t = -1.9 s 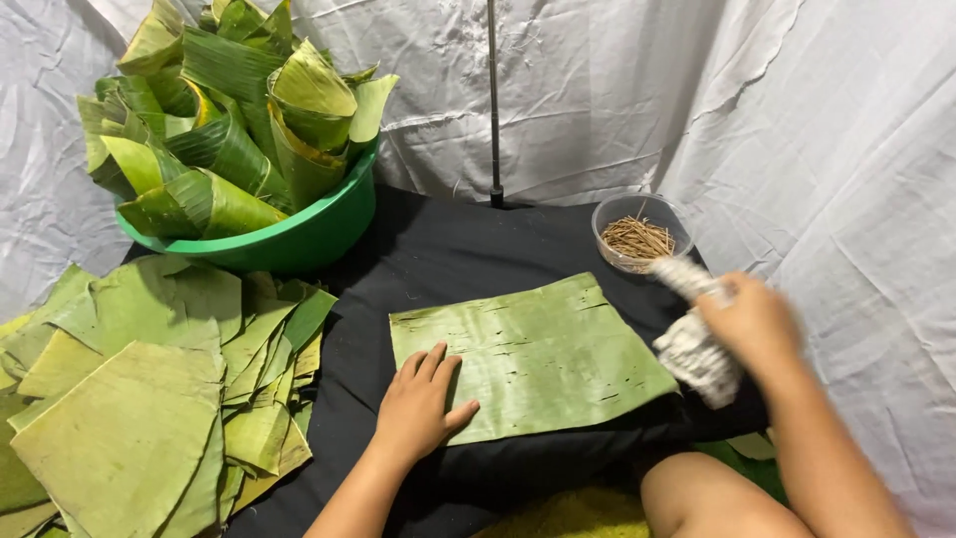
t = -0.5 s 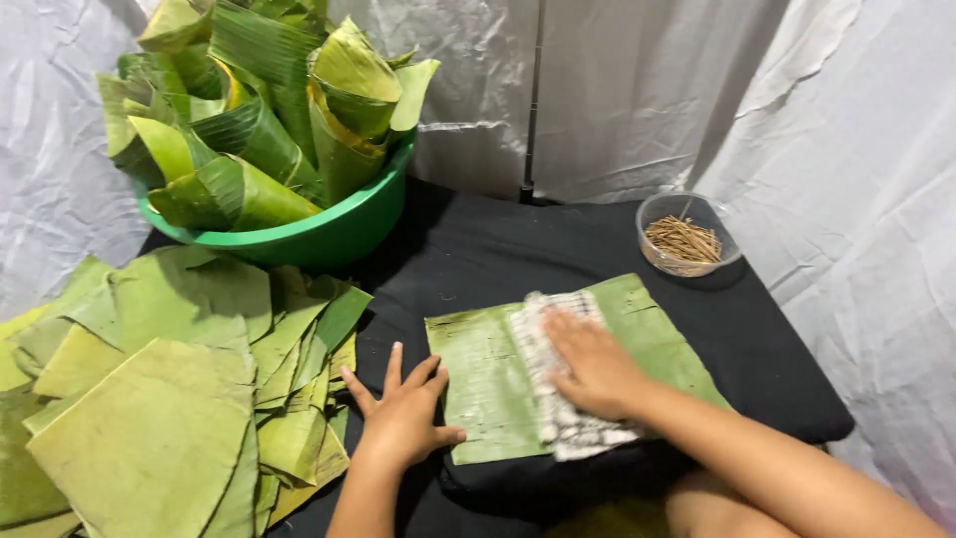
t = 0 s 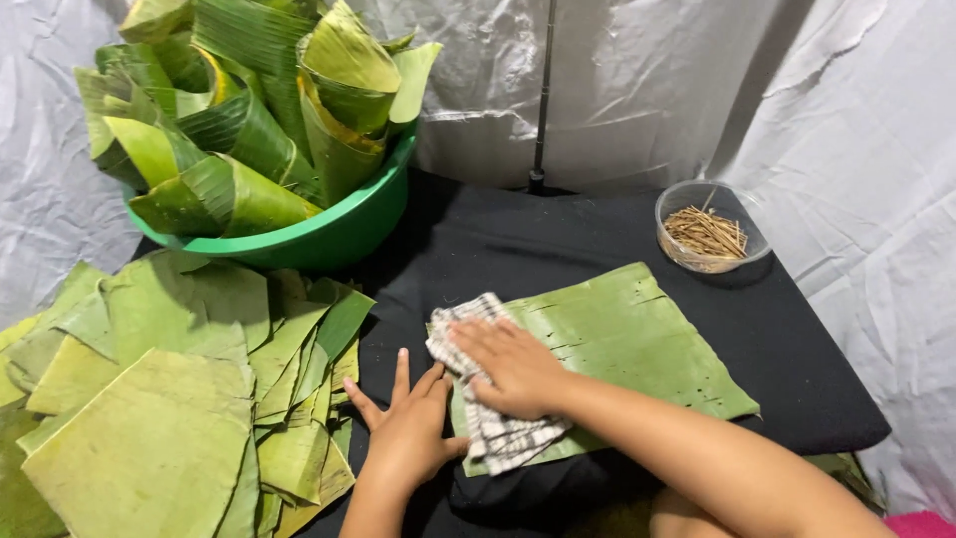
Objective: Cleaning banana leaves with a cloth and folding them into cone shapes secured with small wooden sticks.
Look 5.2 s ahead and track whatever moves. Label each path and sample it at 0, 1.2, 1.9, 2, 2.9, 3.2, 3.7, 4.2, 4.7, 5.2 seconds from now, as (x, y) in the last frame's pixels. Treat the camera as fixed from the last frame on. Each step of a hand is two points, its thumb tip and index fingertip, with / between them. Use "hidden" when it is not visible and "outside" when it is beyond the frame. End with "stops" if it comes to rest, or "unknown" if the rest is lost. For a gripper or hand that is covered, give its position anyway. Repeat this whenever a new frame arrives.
checkered cloth: (490, 389) (540, 361) (503, 429) (523, 414) (805, 372) stops
banana leaf sheet: (595, 363) (595, 363) (595, 363) (595, 363) (595, 363) (589, 387) (579, 423) (573, 408) (566, 403) (584, 352)
left hand: (469, 447)/(443, 383) (473, 457)/(450, 409) (463, 455)/(448, 423) (468, 462)/(448, 402) (479, 362)/(449, 310) (471, 352)/(462, 342) (505, 393)/(493, 373) (496, 372)/(495, 350) (483, 372)/(482, 330) (417, 331)/(521, 315)
right hand: (476, 381)/(454, 331) (511, 359)/(504, 306) (473, 438)/(462, 377) (494, 424)/(473, 368) (653, 321)/(677, 288) (662, 307)/(657, 298) (649, 336)/(624, 310) (616, 349)/(608, 322) (622, 364)/(616, 346) (595, 377)/(599, 350)

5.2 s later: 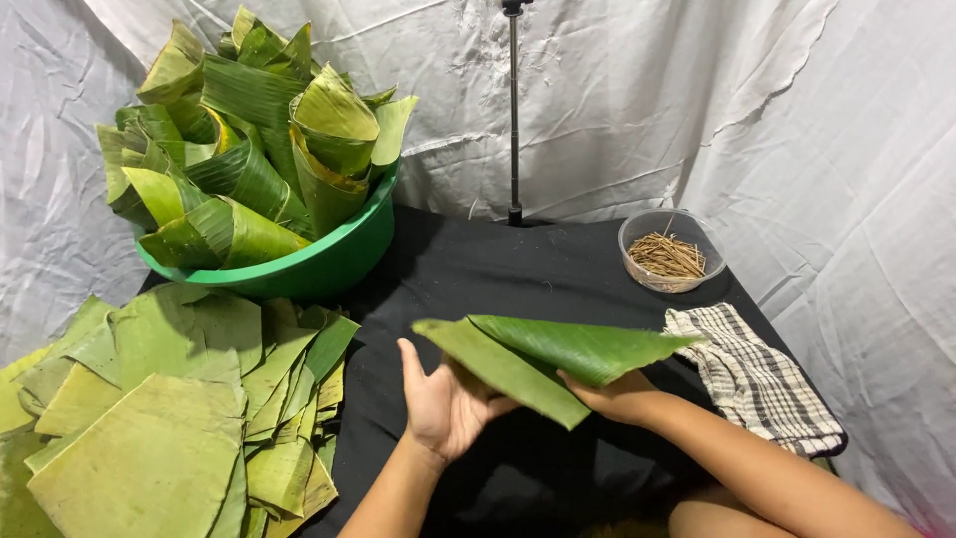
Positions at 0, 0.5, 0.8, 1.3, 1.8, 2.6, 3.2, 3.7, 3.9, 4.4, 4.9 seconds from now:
banana leaf sheet: (550, 359) (539, 350) (571, 372) (561, 371) (559, 369) (572, 387) (535, 374) (545, 358) (554, 343) (560, 251) (583, 272)
left hand: (397, 342)/(491, 326) (518, 412)/(532, 339) (527, 446)/(538, 367) (517, 370)/(556, 416) (539, 411)/(549, 385) (563, 459)/(581, 354) (545, 396)/(531, 393) (556, 383)/(547, 369) (573, 379)/(564, 353) (580, 258)/(551, 252) (600, 281)/(585, 279)
right hand: (567, 386)/(571, 362) (588, 386)/(570, 369) (602, 387)/(573, 362) (577, 427)/(556, 353) (573, 426)/(550, 342) (590, 448)/(545, 391) (577, 394)/(574, 295) (603, 409)/(579, 340) (617, 387)/(590, 330) (713, 258)/(708, 248) (647, 292)/(646, 286)

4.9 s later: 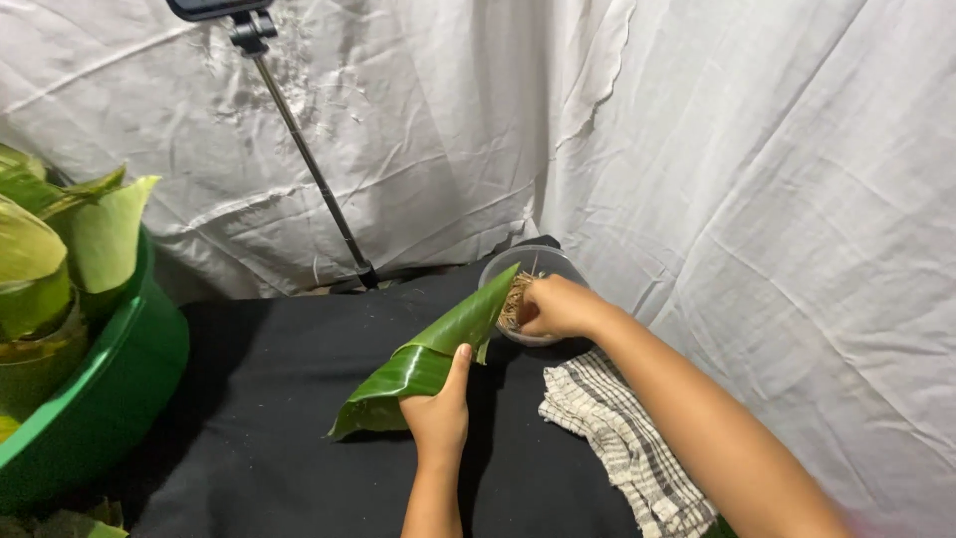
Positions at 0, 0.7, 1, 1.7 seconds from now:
small wooden stick: hidden (521, 282) (527, 279) (466, 324)
right hand: (530, 333)/(529, 323) (529, 287)/(527, 285) (530, 278)/(525, 272) (476, 323)/(471, 318)

